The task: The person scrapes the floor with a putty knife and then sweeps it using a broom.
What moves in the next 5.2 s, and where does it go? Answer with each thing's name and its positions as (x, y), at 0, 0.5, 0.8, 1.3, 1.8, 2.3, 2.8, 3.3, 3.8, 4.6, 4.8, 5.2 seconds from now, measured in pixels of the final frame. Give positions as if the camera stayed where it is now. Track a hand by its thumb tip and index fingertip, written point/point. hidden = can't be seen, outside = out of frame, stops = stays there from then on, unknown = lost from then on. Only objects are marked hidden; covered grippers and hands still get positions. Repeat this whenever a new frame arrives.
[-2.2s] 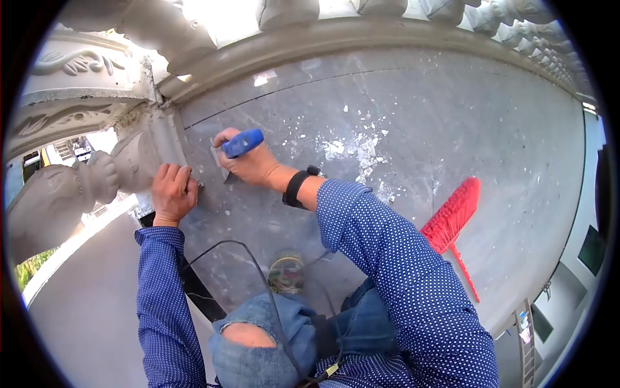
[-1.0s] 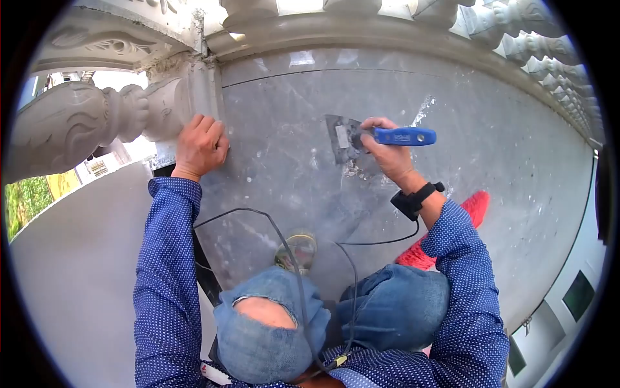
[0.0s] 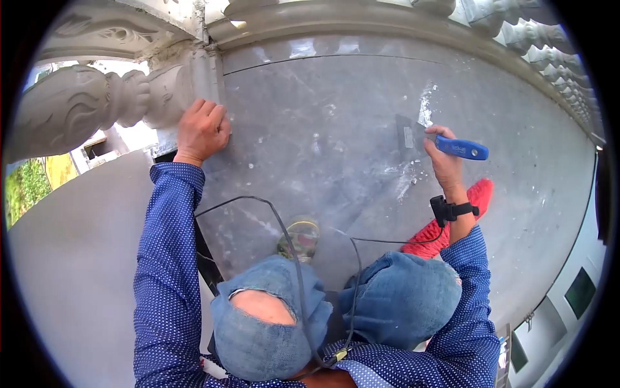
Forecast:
blue-handled putty knife: (438, 143) (386, 136) (381, 134) (391, 164) (399, 180) (403, 214) (407, 218) (396, 209) (399, 280) outside outside outside
red broom: (437, 235) (437, 235) (437, 235) (437, 235) (437, 235) (437, 235) (460, 240) (496, 196) (497, 171) (294, 381) (241, 376) (315, 377)
left hand: (221, 116)/(220, 117) (221, 116)/(220, 117) (222, 117)/(222, 117) (224, 116)/(226, 112) (349, 182)/(351, 144) (402, 216)/(403, 207) (410, 218)/(409, 209) (401, 217)/(402, 206) (407, 286)/(409, 271) outside outside outside
right hand: (424, 141)/(426, 132) (372, 137)/(372, 126) (370, 133)/(370, 121) (378, 169)/(375, 157) (393, 186)/(396, 173) (466, 226)/(476, 213) (457, 252)/(460, 246) (484, 216)/(488, 212) (496, 257)/(493, 269) (419, 376)/(425, 364) (369, 381)/(377, 367) (429, 346)/(440, 331)

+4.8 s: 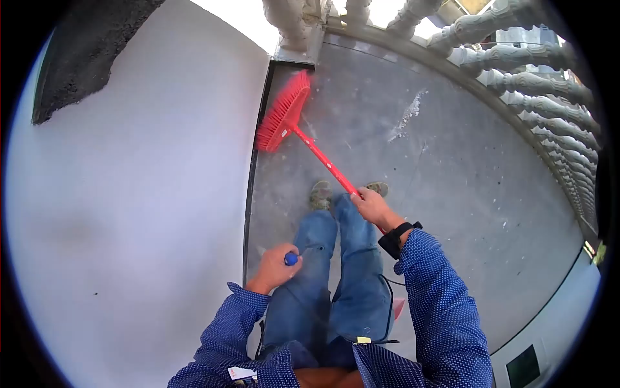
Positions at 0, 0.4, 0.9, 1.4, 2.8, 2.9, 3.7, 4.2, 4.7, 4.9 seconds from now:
blue-handled putty knife: (290, 258) (287, 269) (355, 267) (366, 260) (378, 209) (383, 212) (453, 223) (459, 224) (436, 224) (421, 233)
red broom: (302, 136) (335, 147) (471, 171) (479, 166) (463, 113) (458, 112) (536, 181) (506, 154) (524, 204) (511, 190)
left hand: (300, 259)/(295, 255) (297, 268)/(291, 264) (365, 267)/(358, 265) (376, 259)/(369, 256) (388, 213)/(382, 211) (392, 216)/(386, 215) (459, 228)/(452, 226) (464, 230)/(457, 227) (443, 228)/(436, 225) (429, 239)/(422, 234)
right hand: (355, 195)/(358, 198) (392, 186)/(399, 190) (510, 215)/(510, 218) (520, 219)/(517, 223) (504, 163)/(499, 170) (498, 158)/(494, 164) (549, 220)/(546, 224) (526, 197)/(521, 202) (534, 245)/(531, 251) (523, 246)/(519, 250)

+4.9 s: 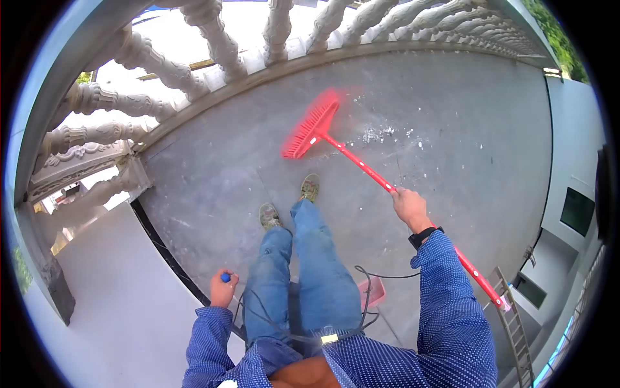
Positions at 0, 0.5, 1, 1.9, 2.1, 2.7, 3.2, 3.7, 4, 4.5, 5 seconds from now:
blue-handled putty knife: (226, 277) (252, 292) (306, 270) (291, 216) (302, 207) (324, 198) (370, 174) (374, 175) (361, 184) (331, 208) (339, 227)
red broom: (338, 146) (344, 178) (428, 156) (398, 87) (417, 78) (366, 92) (426, 79) (409, 87) (412, 103) (443, 115) (374, 107)
left hand: (237, 277)/(233, 275) (262, 291)/(257, 291) (318, 268)/(311, 268) (304, 215)/(297, 216) (314, 206)/(308, 208) (337, 198)/(329, 199) (380, 175)/(372, 177) (382, 177)/(378, 179) (371, 185)/(366, 185) (344, 207)/(337, 208) (350, 226)/(345, 227)
right hand: (394, 192)/(398, 196) (385, 201)/(388, 201) (459, 186)/(460, 189) (434, 117)/(433, 123) (451, 114)/(451, 120) (407, 116)/(406, 123) (459, 111)/(457, 116) (440, 121)/(438, 126) (439, 129)/(438, 133) (473, 149)/(473, 154) (406, 156)/(404, 160)

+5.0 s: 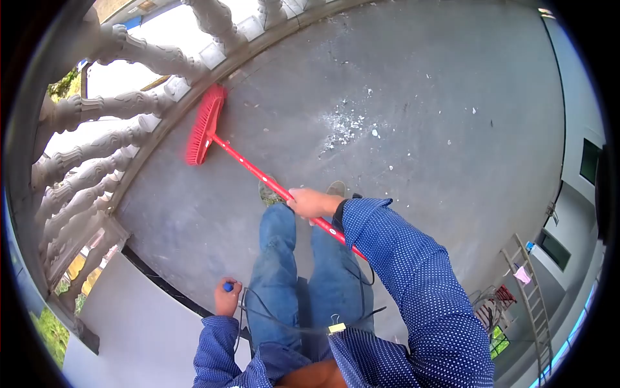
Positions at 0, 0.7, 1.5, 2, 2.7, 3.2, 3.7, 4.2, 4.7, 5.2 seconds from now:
blue-handled putty knife: (228, 286) (288, 288) (238, 314) (240, 302) (257, 310) (297, 316) (301, 324) (284, 297) (208, 207) (201, 167)
red broom: (232, 152) (420, 162) (257, 206) (387, 207) (365, 230) (404, 254) (354, 288) (337, 270) (317, 231) (321, 223)
left hand: (240, 283)/(236, 284) (301, 285)/(295, 284) (248, 312)/(245, 312) (250, 300)/(247, 299) (267, 306)/(256, 299) (308, 320)/(300, 313) (311, 334)/(300, 323) (281, 308)/(277, 294) (198, 216)/(200, 215) (197, 173)/(190, 181)
right hand: (289, 202)/(294, 203) (472, 219)/(472, 216) (319, 237)/(326, 236) (433, 256)/(438, 257) (402, 269)/(406, 268) (401, 315)/(398, 317) (338, 347)/(335, 349) (333, 333)/(332, 332) (299, 311)/(296, 315) (285, 307)/(285, 310)

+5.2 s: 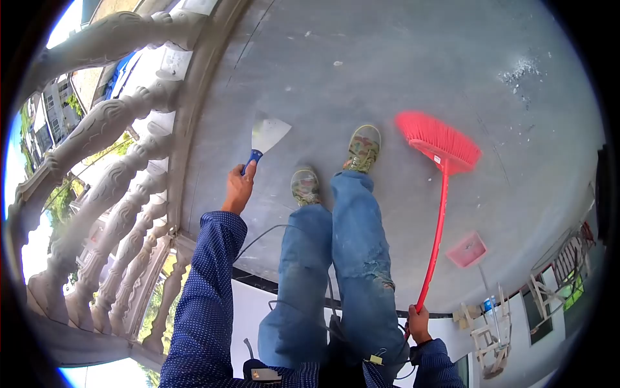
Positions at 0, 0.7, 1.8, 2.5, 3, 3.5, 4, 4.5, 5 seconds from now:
blue-handled putty knife: (259, 150) (310, 97) (303, 68) (264, 129) (279, 119) (293, 121) (249, 244) (263, 258) (270, 241)
red broom: (446, 181) (449, 177) (447, 169) (450, 166) (449, 165) (456, 166) (268, 177) (357, 110) (541, 61)
left hand: (254, 161)/(250, 176) (304, 108)/(298, 127) (295, 74)/(291, 94) (258, 136)/(257, 154) (273, 126)/(272, 144) (287, 133)/(282, 151) (243, 256)/(244, 270) (256, 271)/(257, 284) (262, 257)/(258, 272)
right hand: (411, 305)/(411, 309) (411, 300)/(412, 303) (412, 283)/(402, 290) (424, 267)/(406, 281) (422, 264)/(405, 279) (435, 266)/(420, 281) (366, 248)/(380, 249) (464, 145)/(470, 147) (592, 149)/(590, 158)

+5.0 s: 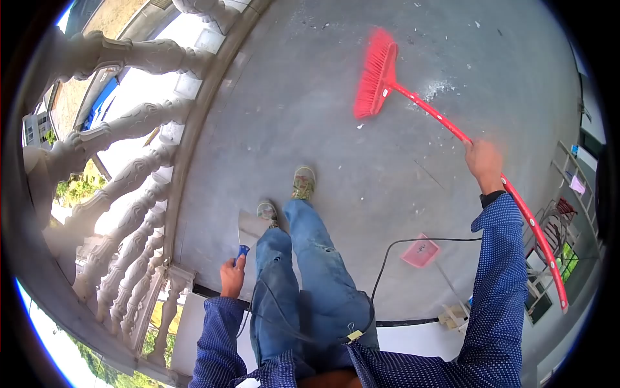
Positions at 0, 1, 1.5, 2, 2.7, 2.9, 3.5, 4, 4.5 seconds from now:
blue-handled putty knife: (245, 246) (242, 200) (392, 234) (447, 270) (497, 299) (531, 283) (522, 319) (511, 336) (502, 340)
red broom: (410, 96) (351, 266) (420, 276) (395, 314) (413, 296) (453, 312) (435, 347) (441, 363) (448, 368)
left hand: (241, 255)/(239, 268) (233, 214)/(215, 219) (369, 261)/(356, 250) (433, 285)/(429, 273) (492, 318)/(479, 309) (529, 291)/(515, 294) (521, 320)/(515, 320) (507, 342)/(499, 342) (493, 354)/(485, 353)
right hand: (467, 141)/(473, 147) (318, 319)/(309, 324) (354, 326)/(350, 329) (337, 354)/(335, 352) (417, 269)/(414, 269) (442, 263)/(434, 259) (298, 262)/(300, 251) (331, 287)/(340, 270) (273, 298)/(274, 287)

